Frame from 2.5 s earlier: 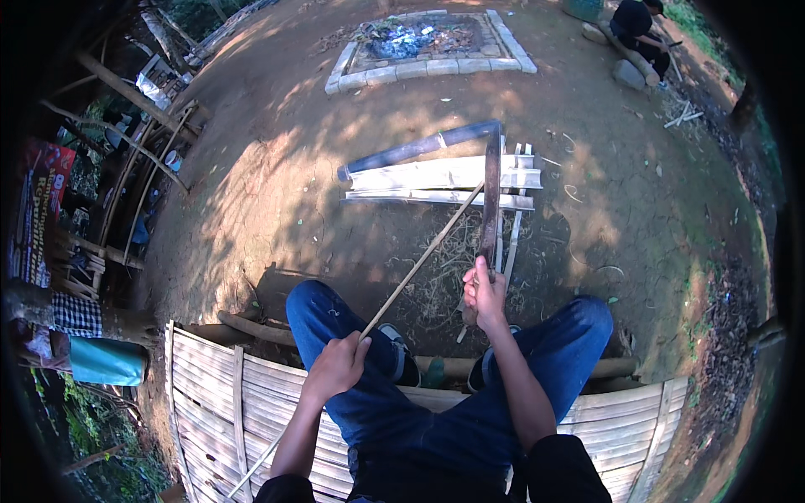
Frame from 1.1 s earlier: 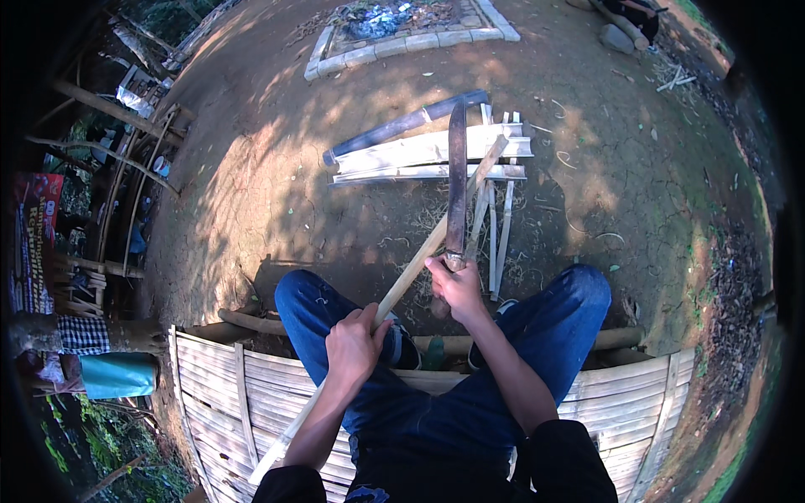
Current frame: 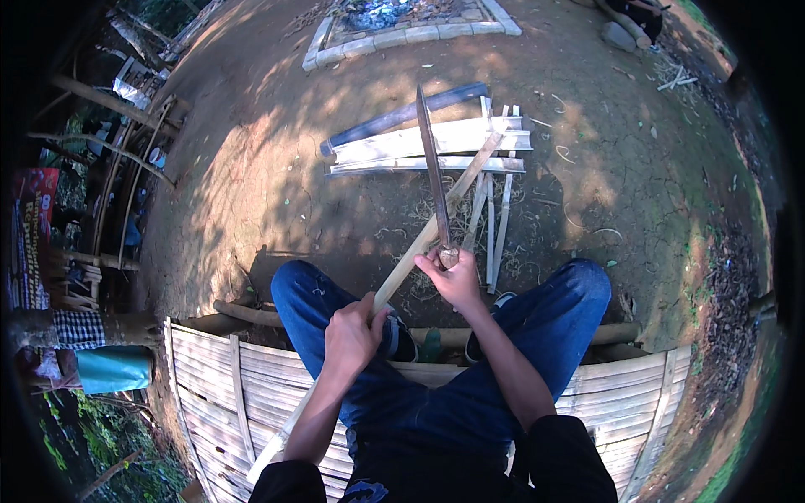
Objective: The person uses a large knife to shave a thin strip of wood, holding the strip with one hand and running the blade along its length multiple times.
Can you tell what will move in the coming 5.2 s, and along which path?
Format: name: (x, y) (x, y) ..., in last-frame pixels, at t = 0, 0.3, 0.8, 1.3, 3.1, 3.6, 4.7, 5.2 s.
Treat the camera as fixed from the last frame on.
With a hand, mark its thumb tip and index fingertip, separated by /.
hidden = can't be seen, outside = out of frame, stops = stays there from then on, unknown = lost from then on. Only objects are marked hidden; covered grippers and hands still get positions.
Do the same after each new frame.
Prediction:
large machete knife: (436, 191) (347, 261) (349, 257) (354, 251) (375, 224) (408, 191) (387, 225) (440, 198)
long thin bamboo strip: (381, 299) (365, 293) (355, 299) (350, 304) (349, 322) (341, 323) (337, 320) (340, 345)
left hand: (385, 310)/(375, 298) (371, 300)/(357, 290) (360, 305)/(351, 296) (356, 311)/(347, 301) (351, 323)/(352, 332) (340, 330)/(340, 341) (333, 334)/(328, 337) (338, 354)/(331, 355)
right hand: (418, 258)/(430, 263) (395, 293)/(419, 280) (394, 290)/(419, 283) (397, 288)/(417, 284) (408, 265)/(429, 269) (427, 233)/(443, 248) (416, 259)/(434, 263) (450, 227)/(463, 247)

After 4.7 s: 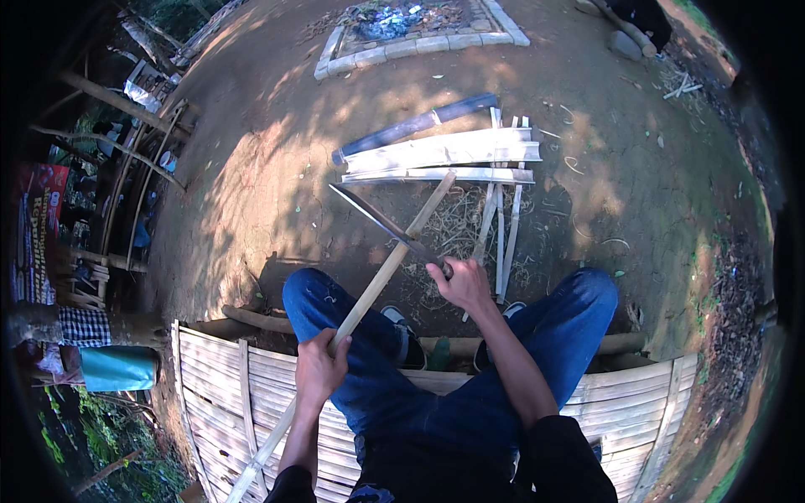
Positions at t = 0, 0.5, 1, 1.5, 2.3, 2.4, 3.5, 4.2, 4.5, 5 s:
large machete knife: (399, 234) (450, 208) (431, 202) (400, 230) (374, 275) (415, 215) (395, 240) (416, 232) (436, 198) (428, 204)
long thin bamboo strip: (348, 327) (351, 351) (348, 337) (353, 328) (364, 323) (360, 330) (359, 323) (361, 332) (355, 335) (354, 337)
left hand: (345, 341)/(339, 343) (349, 360)/(342, 362) (344, 356)/(337, 359) (351, 344)/(342, 349) (355, 350)/(348, 356) (352, 356)/(345, 361) (356, 338)/(344, 351) (353, 356)/(341, 373) (344, 361)/(334, 378) (337, 356)/(337, 380)
right hand: (427, 268)/(445, 272) (461, 237)/(473, 257) (445, 248)/(463, 258) (430, 268)/(453, 269) (421, 282)/(446, 274) (444, 250)/(462, 256) (431, 273)/(458, 268) (460, 252)/(482, 254) (466, 244)/(484, 258) (459, 250)/(477, 261)

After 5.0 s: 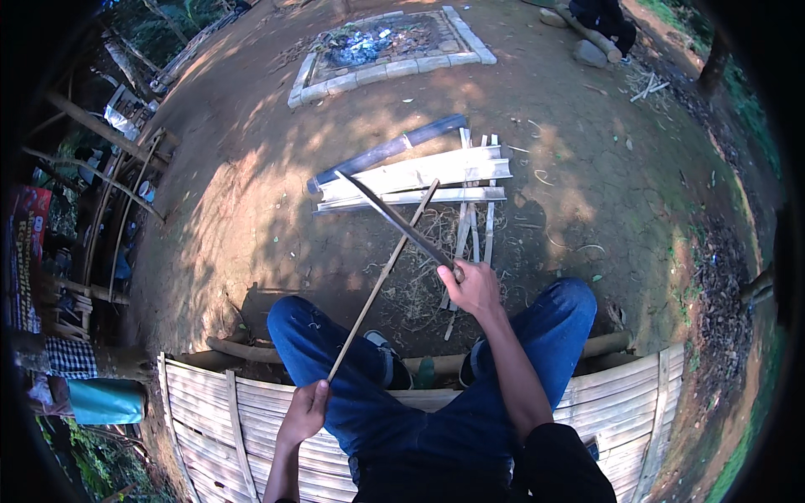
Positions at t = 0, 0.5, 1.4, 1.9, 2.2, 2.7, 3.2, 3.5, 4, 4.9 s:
large machete knife: (404, 226) (413, 221) (445, 208) (405, 243) (498, 213) (408, 234) (392, 238) (418, 225) (422, 231) (414, 230)
long thin bamboo strip: (340, 360) (336, 367) (342, 383) (368, 349) (360, 346) (348, 347) (342, 354) (340, 359) (335, 371) (323, 364)
left hand: (324, 379)/(326, 402) (324, 384)/(325, 407) (332, 404)/(329, 418) (359, 378)/(349, 384) (350, 381)/(337, 389) (336, 378)/(322, 385) (330, 386)/(316, 396) (334, 383)/(320, 392) (323, 396)/(312, 405) (314, 393)/(305, 402)
right hand: (437, 269)/(454, 278) (439, 265)/(457, 278) (460, 245)/(470, 262) (429, 270)/(448, 285) (499, 234)/(484, 263) (444, 264)/(460, 266) (426, 279)/(446, 284) (441, 261)/(459, 276) (443, 265)/(461, 278) (437, 266)/(454, 273)

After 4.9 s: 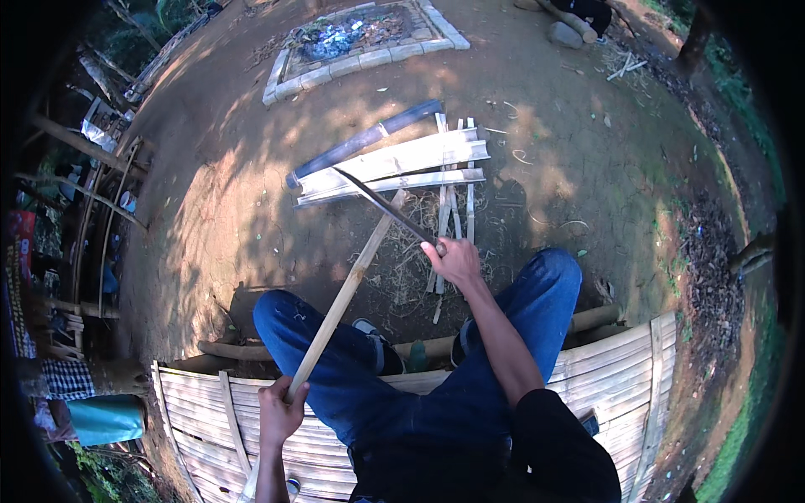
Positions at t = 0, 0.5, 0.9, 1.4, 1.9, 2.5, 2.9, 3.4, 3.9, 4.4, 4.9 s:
large machete knife: (395, 214) (429, 191) (472, 191) (473, 213) (478, 218) (473, 220) (339, 260) (350, 250) (331, 302) (341, 274) (348, 247)
long thin bamboo strip: (313, 353) (337, 337) (344, 331) (350, 359) (341, 374) (338, 333) (344, 317) (331, 326) (340, 341) (342, 335) (336, 346)
left hand: (307, 384)/(298, 394) (318, 384)/(309, 394) (328, 372)/(318, 381) (363, 349)/(352, 351) (391, 320)/(375, 323) (354, 318)/(347, 335) (348, 320)/(346, 332) (337, 326)/(331, 339) (345, 341)/(342, 352) stops
right hand: (420, 247)/(438, 254) (440, 226)/(446, 248) (476, 215)/(461, 244) (457, 222)/(457, 233) (462, 220)/(462, 232) (457, 224)/(454, 246) (385, 292)/(407, 291) (388, 285)/(417, 284) (374, 312)/(400, 297) (379, 294)/(408, 285) (384, 276)/(409, 277)

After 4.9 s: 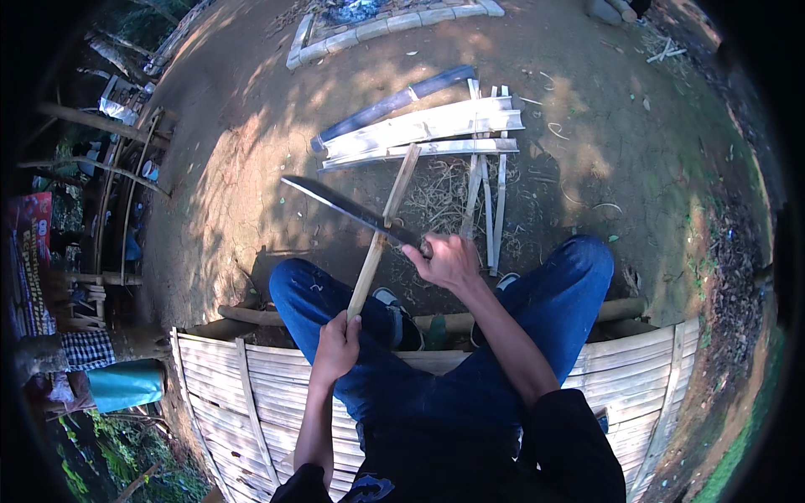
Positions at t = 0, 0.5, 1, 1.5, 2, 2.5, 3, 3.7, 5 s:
large machete knife: (367, 219) (346, 250) (365, 274) (408, 192) (402, 187) (377, 218) (412, 174) (373, 211) (353, 281)
long thin bamboo strip: (350, 322) (351, 315) (359, 326) (359, 340) (353, 337) (358, 332) (366, 338) (356, 314) (362, 313)
left hand: (356, 317)/(354, 328) (356, 321)/(354, 331) (363, 328)/(361, 337) (365, 338)/(360, 346) (357, 340)/(355, 347) (363, 335)/(360, 343) (371, 345)/(366, 354) (361, 316)/(359, 331) (372, 311)/(366, 324)
right hand: (403, 251)/(431, 253) (391, 276)/(418, 270) (406, 260)/(432, 253) (429, 228)/(450, 238) (428, 227)/(450, 239) (415, 247)/(443, 243) (442, 217)/(456, 232) (419, 255)/(437, 250) (400, 287)/(434, 270)

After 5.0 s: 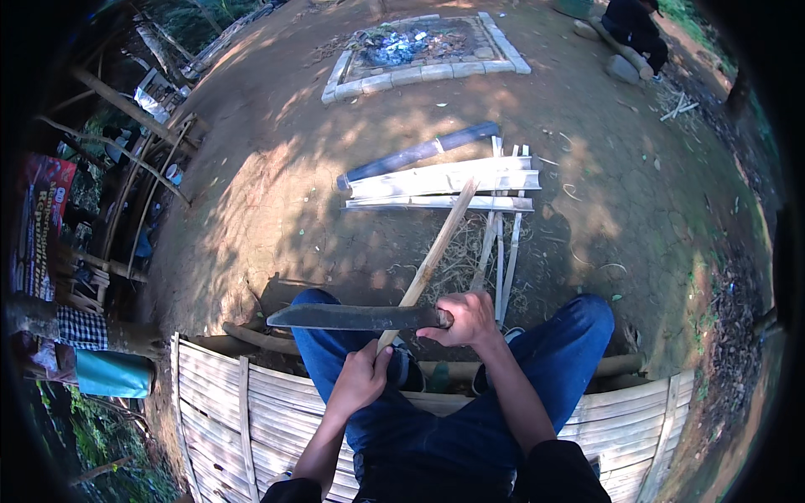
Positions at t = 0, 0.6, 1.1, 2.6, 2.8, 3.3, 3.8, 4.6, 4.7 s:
large machete knife: (374, 318) (366, 301) (363, 322) (384, 274) (355, 326) (382, 288) (418, 231) (361, 306) (357, 341)
long thin bamboo strip: (380, 348) (374, 338) (387, 345) (360, 343) (371, 346) (376, 349) (366, 364) (376, 352) (377, 350)
left hand: (389, 348)/(382, 360) (380, 341)/(375, 353) (393, 347)/(387, 358) (367, 342)/(362, 354) (377, 345)/(370, 357) (384, 350)/(376, 360) (373, 364)/(368, 374) (381, 350)/(377, 358) (387, 347)/(381, 349)
right hand: (418, 329)/(450, 317) (408, 332)/(444, 324) (406, 334)/(437, 320) (418, 317)/(445, 310) (398, 342)/(425, 326) (422, 315)/(447, 307) (444, 272)/(463, 288) (403, 333)/(429, 327) (401, 340)/(429, 322)

